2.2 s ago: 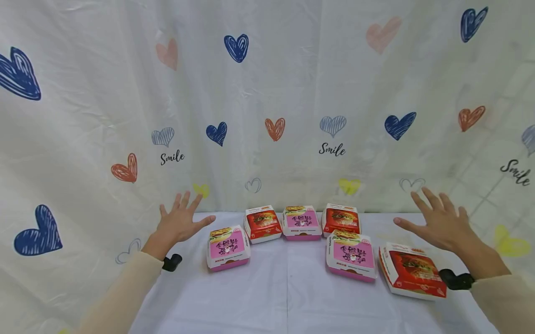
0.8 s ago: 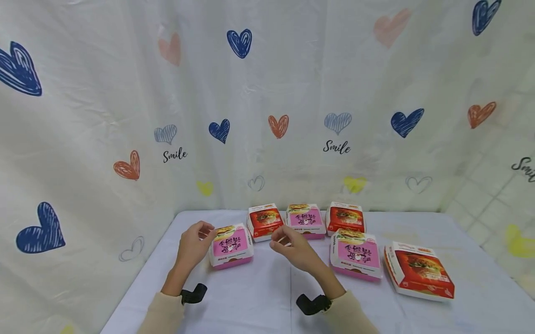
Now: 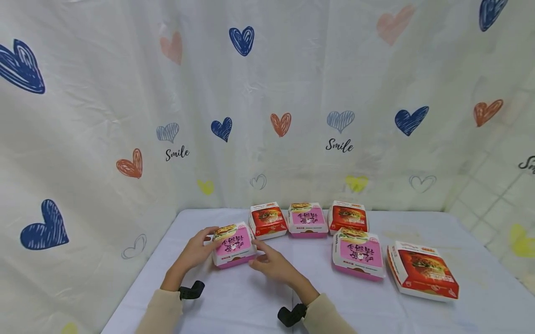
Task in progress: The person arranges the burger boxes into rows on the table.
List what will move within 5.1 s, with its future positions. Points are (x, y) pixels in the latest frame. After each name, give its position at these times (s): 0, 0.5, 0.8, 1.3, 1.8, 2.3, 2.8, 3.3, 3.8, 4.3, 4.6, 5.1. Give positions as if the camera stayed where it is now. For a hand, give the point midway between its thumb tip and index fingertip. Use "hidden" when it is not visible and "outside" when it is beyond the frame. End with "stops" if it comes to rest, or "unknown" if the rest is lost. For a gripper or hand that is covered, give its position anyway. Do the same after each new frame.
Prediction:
pink burger box: (233, 245) (233, 252) (235, 256) (238, 259) (241, 261) (242, 261) stops
left hand: (226, 235) (227, 243) (229, 246) (234, 247) (238, 247) (240, 247) (240, 248) (240, 247) (240, 248) (241, 248) (241, 248) (243, 254)
right hand: (256, 252) (257, 255) (260, 254) (263, 253) (265, 253) (266, 252) (265, 253) (266, 252) stops

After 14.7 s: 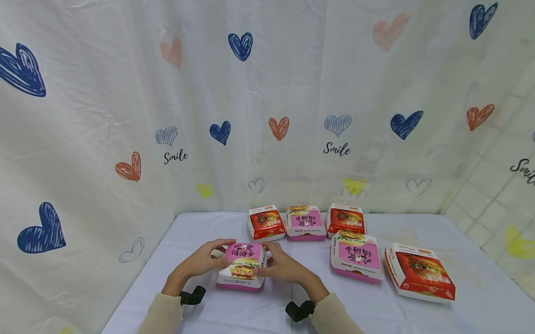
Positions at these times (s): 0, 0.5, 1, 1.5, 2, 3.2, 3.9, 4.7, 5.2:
red and white burger box: (266, 223) (266, 223) (266, 223) (266, 223) (265, 224) (255, 225) stops
left hand: (240, 252) (239, 247) (239, 237) (246, 225) (259, 222) (252, 221) stops
right hand: (265, 258) (268, 254) (280, 240) (281, 224) (279, 223) (272, 225) stops

